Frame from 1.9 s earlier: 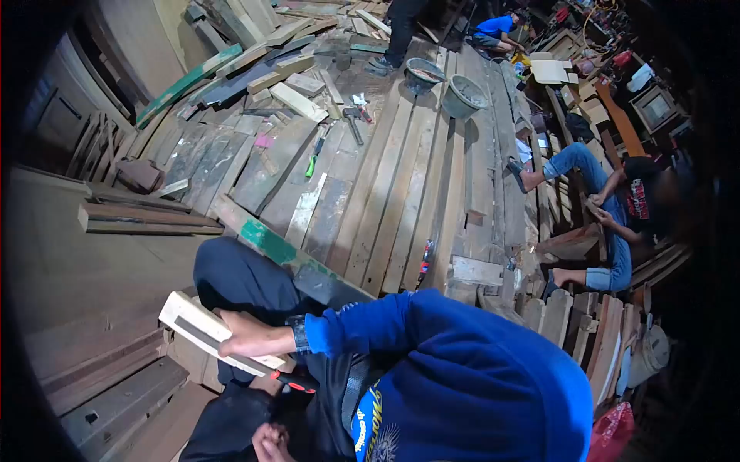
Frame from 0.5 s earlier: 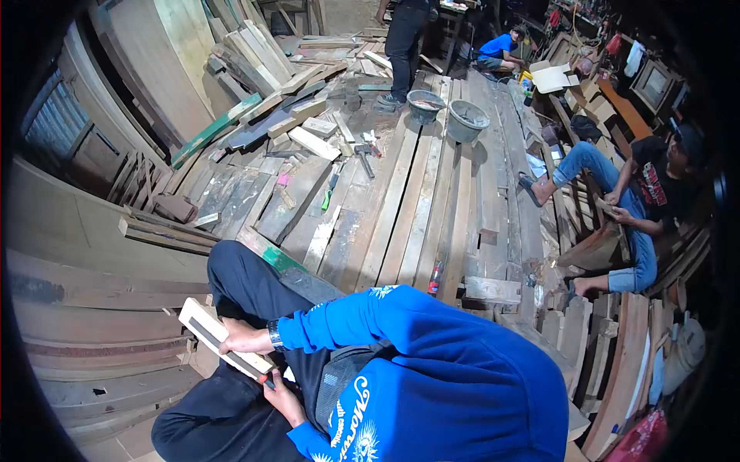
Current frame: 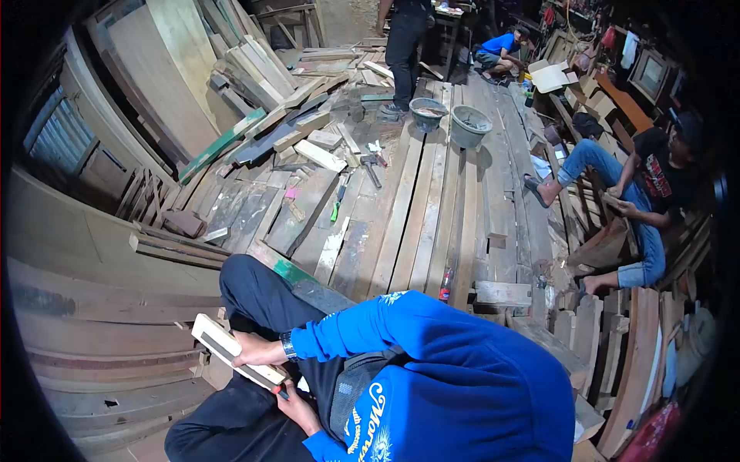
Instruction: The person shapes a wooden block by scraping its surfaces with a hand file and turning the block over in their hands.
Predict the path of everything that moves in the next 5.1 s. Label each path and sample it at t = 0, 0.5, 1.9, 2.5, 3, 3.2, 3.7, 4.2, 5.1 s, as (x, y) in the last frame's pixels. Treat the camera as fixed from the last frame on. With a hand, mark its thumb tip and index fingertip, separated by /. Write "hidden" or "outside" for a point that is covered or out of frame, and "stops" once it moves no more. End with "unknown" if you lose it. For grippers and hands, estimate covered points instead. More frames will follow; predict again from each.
pale wooden block: (231, 349) (212, 374) (224, 346) (229, 351) (231, 360) (213, 339) (215, 340) (220, 339) (223, 342)
hand file with red and black handle: (246, 367) (245, 405) (238, 382) (246, 367) (248, 373) stops
left hand: (288, 378)/(284, 374) (269, 394)/(274, 395) (276, 385)/(280, 387) (283, 375)/(289, 380) (288, 377)/(294, 381) (290, 375)/(297, 379) stops
right hand: (234, 360)/(231, 339) (220, 371)/(199, 365) (210, 335)/(209, 336) (218, 323)/(210, 340) (218, 333)/(215, 353) (205, 309)/(197, 332) (207, 310)/(197, 334) (213, 310)/(204, 329) (215, 313)/(205, 333)

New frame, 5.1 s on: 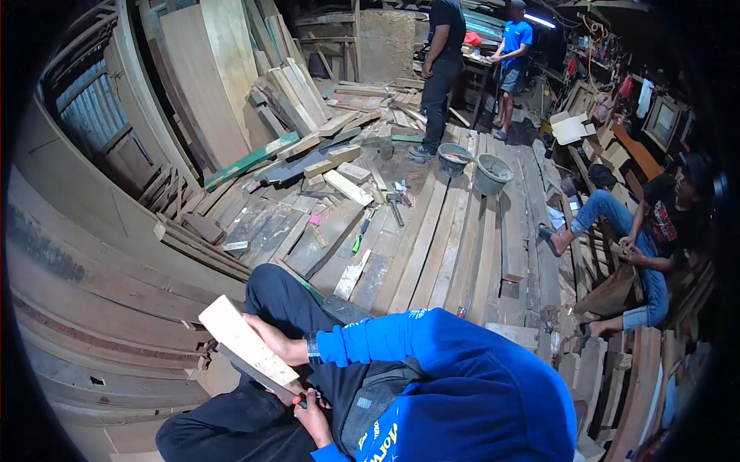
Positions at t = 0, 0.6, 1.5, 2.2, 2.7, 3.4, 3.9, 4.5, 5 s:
pale wooden block: (247, 343) (250, 360) (245, 357) (242, 340) (241, 361) (247, 363) (247, 363) (243, 350) (247, 361)
hand file with red and black handle: (266, 380) (262, 384) (279, 393) (267, 375) (264, 383) stops
right hand: (245, 313)/(229, 331) (243, 331)/(235, 352) (240, 326)/(236, 346) (242, 309)/(225, 330) (236, 327)/(225, 351) (241, 331)/(229, 348) (242, 333)/(230, 353) (240, 318)/(224, 335) (241, 329)/(229, 347)

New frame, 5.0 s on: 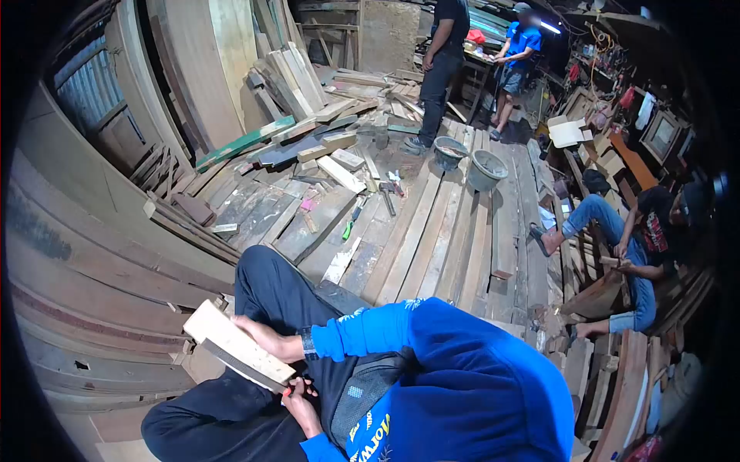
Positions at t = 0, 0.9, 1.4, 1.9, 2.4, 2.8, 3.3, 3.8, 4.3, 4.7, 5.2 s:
pale wooden block: (237, 346) (233, 351) (228, 341) (227, 337) (227, 336) (229, 339) (236, 350) (246, 354) (250, 371) (255, 374) (248, 366)
hand file with red and black handle: (251, 372) (257, 370) (256, 373) (259, 367) (260, 369) (254, 369) (256, 367) (267, 383) (273, 404) (282, 398) (273, 400)
left hand: (300, 375)/(302, 380) (294, 376)/(302, 382) (302, 375)/(308, 379) (302, 374)/(306, 379) (303, 377)/(306, 377) (301, 377)/(306, 381) (300, 376)/(304, 380) (307, 398)/(318, 410) (302, 421)/(309, 437) (311, 420)/(318, 434) (303, 423)/(312, 438)
right hand: (231, 312)/(218, 331) (230, 317)/(215, 334) (229, 308)/(215, 326) (227, 302)/(212, 323) (232, 303)/(216, 323) (231, 308)/(215, 321) (235, 320)/(225, 333) (249, 316)/(228, 333) (250, 336)/(231, 355) (252, 340)/(236, 358) (249, 343)/(235, 347)

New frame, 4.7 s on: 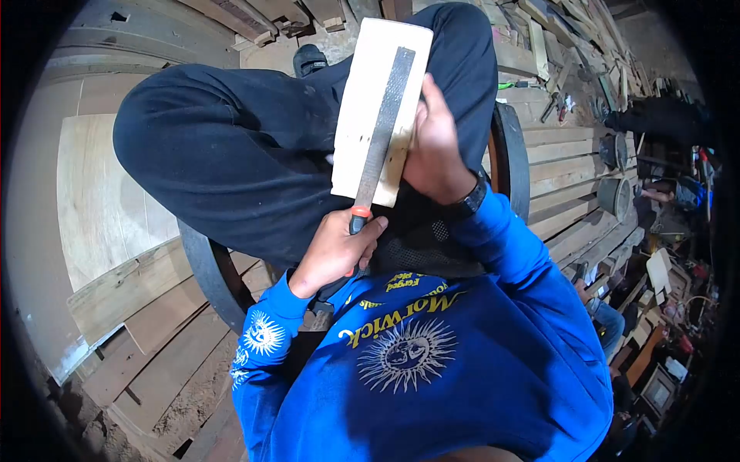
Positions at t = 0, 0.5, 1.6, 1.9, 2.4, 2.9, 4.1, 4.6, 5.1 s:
pale wooden block: (382, 111) (400, 98) (424, 75) (396, 96) (408, 89) (426, 79) (413, 89) (429, 79) (424, 81)
hand file with red and black handle: (373, 165) (375, 162) (349, 148) (353, 146) (364, 149) (370, 150) (369, 153) stops
left hand: (381, 220)/(371, 241) (383, 222)/(371, 248) (360, 211)/(341, 233) (361, 215)/(342, 238) (366, 218)/(348, 240) (370, 220)/(350, 242) stops
right hand: (427, 76)/(378, 74) (443, 77)/(413, 62) (455, 74)/(423, 55) (425, 100)/(400, 73) (433, 119)/(406, 70) (444, 111)/(422, 62) (436, 116)/(412, 67) (447, 105)/(426, 58) (444, 104)/(422, 61)

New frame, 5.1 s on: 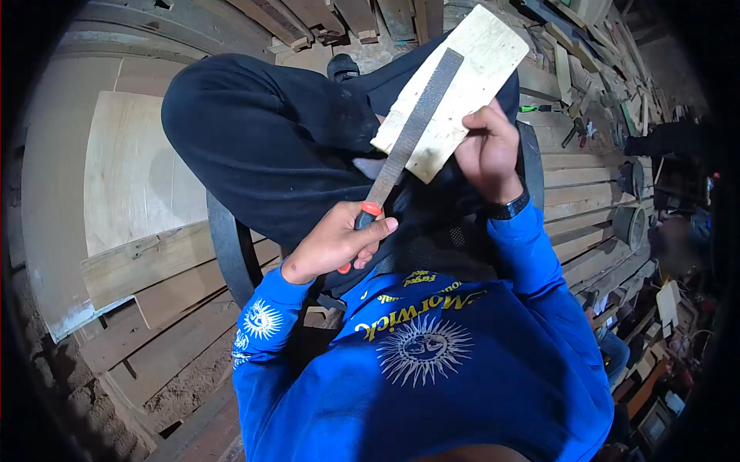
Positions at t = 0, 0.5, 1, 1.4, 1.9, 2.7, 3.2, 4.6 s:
pale wooden block: (450, 94) (444, 97) (434, 103) (455, 96) (443, 98) (457, 95) (430, 99) (417, 112)
hand file with red and black handle: (398, 157) (400, 150) (403, 147) (413, 149) (412, 149) (407, 141) (409, 146) (410, 152)
left hand: (395, 217)/(376, 235) (397, 213)/(378, 234) (405, 223)/(386, 233) (409, 232)/(388, 241) (408, 234)/(389, 239) (399, 230)/(382, 232) (405, 232)/(381, 240) (407, 234)/(380, 244)
right hand: (466, 115)/(448, 75) (458, 125)/(442, 79) (444, 131)/(433, 92) (463, 122)/(450, 88) (453, 123)/(442, 98) (465, 122)/(456, 86) (441, 125)/(431, 83) (436, 131)/(426, 103)

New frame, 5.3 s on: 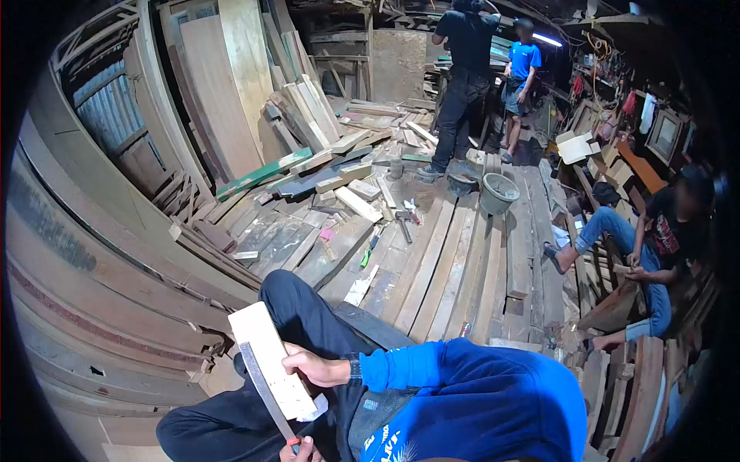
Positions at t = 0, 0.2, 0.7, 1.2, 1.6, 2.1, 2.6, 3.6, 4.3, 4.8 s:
pale wooden block: (268, 363) (269, 379) (268, 378) (268, 378) (269, 363) (269, 368) (269, 370) (269, 377) (269, 370) (270, 361)

